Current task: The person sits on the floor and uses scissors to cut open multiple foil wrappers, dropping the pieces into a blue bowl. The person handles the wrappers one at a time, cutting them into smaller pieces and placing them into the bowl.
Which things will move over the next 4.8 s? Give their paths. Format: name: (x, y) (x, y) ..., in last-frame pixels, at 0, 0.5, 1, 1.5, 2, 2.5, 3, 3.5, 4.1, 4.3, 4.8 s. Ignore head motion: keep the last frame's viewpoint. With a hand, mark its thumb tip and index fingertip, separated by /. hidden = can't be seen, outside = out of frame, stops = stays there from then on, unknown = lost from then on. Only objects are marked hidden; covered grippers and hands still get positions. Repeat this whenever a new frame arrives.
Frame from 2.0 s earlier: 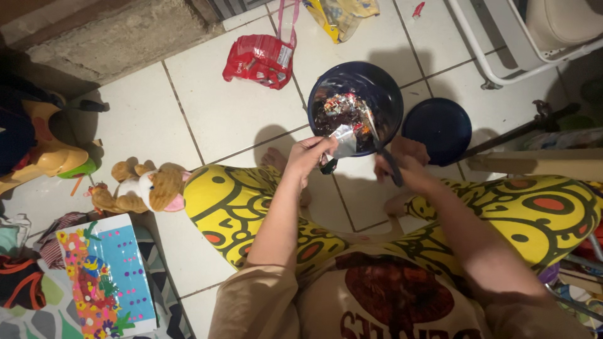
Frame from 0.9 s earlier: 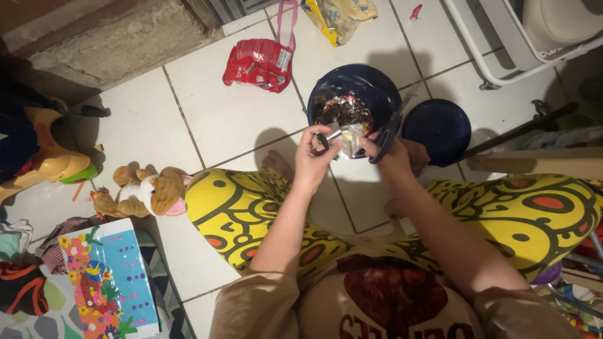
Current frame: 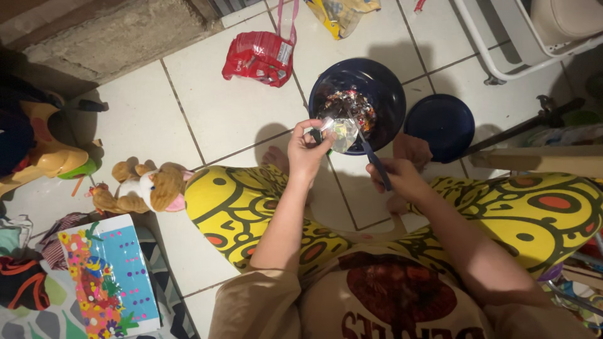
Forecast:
blue-handled scissors: (368, 153) (365, 154) (367, 155) (366, 155) (364, 157) (365, 156) (366, 154) (373, 148) (381, 121) (382, 117) (368, 154)
silver foil wrapper: (337, 134) (335, 135) (335, 133) (337, 135) (334, 133) (335, 133) (339, 135) (341, 136) (346, 145) (354, 153) (339, 133)
left hand: (333, 136)/(321, 123) (332, 134)/(319, 124) (331, 135)/(319, 124) (335, 136)/(322, 124) (332, 133)/(319, 123) (334, 134)/(321, 122) (339, 138)/(328, 118) (341, 140)/(331, 117) (339, 143)/(328, 120) (347, 155)/(348, 145) (337, 140)/(333, 125)
right hand: (369, 167)/(373, 180) (369, 166)/(371, 185) (368, 170)/(374, 184) (366, 166)/(371, 183) (366, 168)/(367, 187) (364, 169)/(372, 184) (368, 165)/(371, 183) (373, 161)/(377, 180) (363, 154)/(368, 147) (370, 154)/(374, 147) (372, 176)/(370, 186)

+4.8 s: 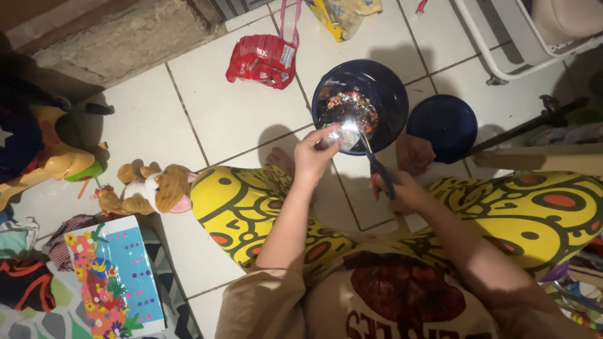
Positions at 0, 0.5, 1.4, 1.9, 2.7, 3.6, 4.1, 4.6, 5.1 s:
blue-handled scissors: (371, 156) (371, 158) (368, 159) (385, 145) (402, 123) (403, 126) (380, 119) (374, 158) (366, 157)
silver foil wrapper: (343, 136) (343, 137) (342, 136) (342, 137) (349, 158) (346, 135) (356, 151) (339, 130) (343, 137)
left hand: (341, 142)/(337, 127) (344, 143)/(338, 127) (344, 143)/(337, 127) (337, 137)/(335, 125) (348, 149)/(342, 127) (337, 141)/(330, 133) (346, 147)/(346, 142) (325, 127)/(323, 126) (331, 132)/(327, 132)
right hand: (376, 178)/(374, 189) (370, 177)/(373, 185) (368, 176)/(372, 188) (378, 157)/(375, 172) (370, 146)/(379, 138) (368, 146)/(380, 140) (359, 146)/(369, 136) (378, 177)/(371, 181) (371, 176)/(368, 182)

